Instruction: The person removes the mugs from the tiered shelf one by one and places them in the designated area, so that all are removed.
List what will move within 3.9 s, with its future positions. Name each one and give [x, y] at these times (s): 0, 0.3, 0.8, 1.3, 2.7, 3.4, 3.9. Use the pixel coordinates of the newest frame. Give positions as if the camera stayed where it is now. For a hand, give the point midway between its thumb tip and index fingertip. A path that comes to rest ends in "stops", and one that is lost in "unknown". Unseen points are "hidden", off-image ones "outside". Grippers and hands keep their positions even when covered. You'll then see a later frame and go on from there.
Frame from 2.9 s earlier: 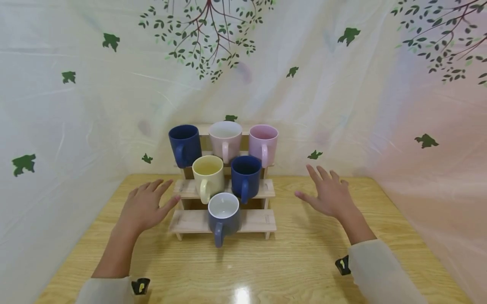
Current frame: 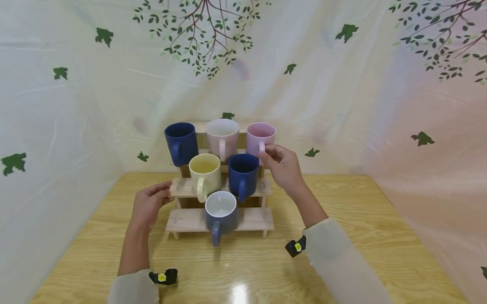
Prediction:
pink mug: [260, 142] [260, 142] [261, 142] [265, 142] [318, 154] [334, 167] [339, 175]
right hand: [260, 151] [260, 151] [262, 150] [271, 148] [323, 160] [338, 172] [342, 178]

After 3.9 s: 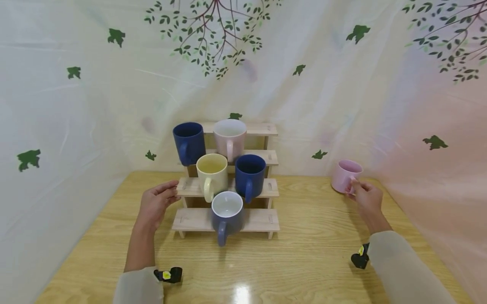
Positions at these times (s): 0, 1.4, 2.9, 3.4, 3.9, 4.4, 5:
right hand: [350, 180] [354, 182] [330, 147] [304, 142] [279, 142] [259, 142] [236, 147]

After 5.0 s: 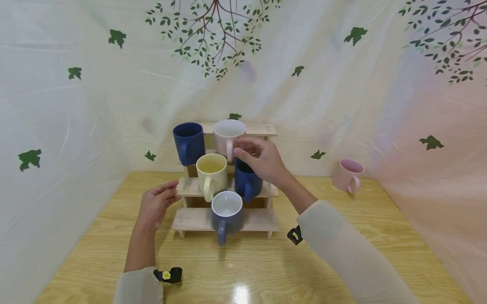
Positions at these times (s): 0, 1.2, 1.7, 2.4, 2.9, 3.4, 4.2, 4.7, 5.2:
pale pink mug with white interior: [229, 139] [229, 139] [230, 139] [229, 138] [230, 137] [240, 130] [274, 122] [304, 127] [323, 140]
right hand: [236, 147] [226, 152] [227, 148] [229, 142] [232, 141] [244, 137] [280, 134] [308, 138] [327, 149]

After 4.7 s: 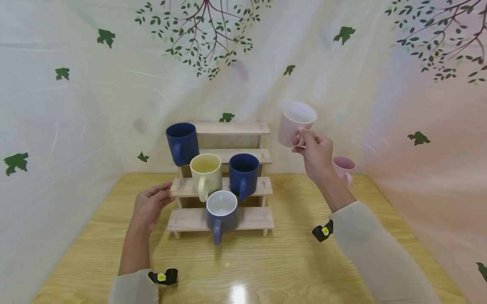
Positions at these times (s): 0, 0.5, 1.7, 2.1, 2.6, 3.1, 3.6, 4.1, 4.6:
pale pink mug with white interior: [296, 125] [315, 138] [321, 169] stops
right hand: [301, 136] [319, 147] [323, 175] [323, 177] [323, 178] [324, 175] [325, 175] [326, 174] [329, 161]

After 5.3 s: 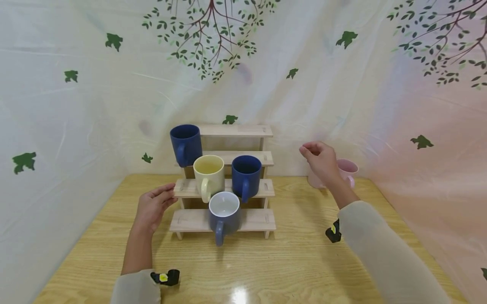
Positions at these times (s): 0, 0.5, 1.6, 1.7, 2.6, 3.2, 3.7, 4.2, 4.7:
right hand: [302, 148] [272, 144] [208, 152] [204, 153] [184, 152] [178, 155] [178, 153] stops

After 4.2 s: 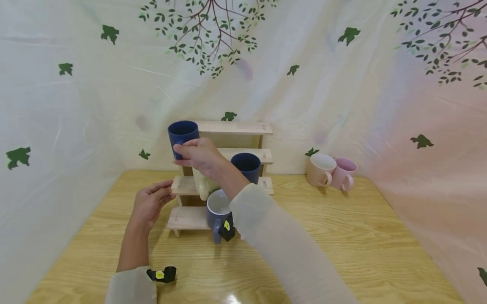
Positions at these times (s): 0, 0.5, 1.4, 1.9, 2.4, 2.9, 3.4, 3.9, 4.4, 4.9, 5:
navy blue mug: [184, 141] [184, 141] [173, 139] [172, 133] [188, 119] [219, 109] [252, 106] [285, 108] [303, 122] [305, 140] [304, 143]
right hand: [176, 149] [176, 147] [176, 149] [176, 145] [192, 132] [222, 122] [254, 117] [286, 119] [303, 132] [305, 150] [304, 154]

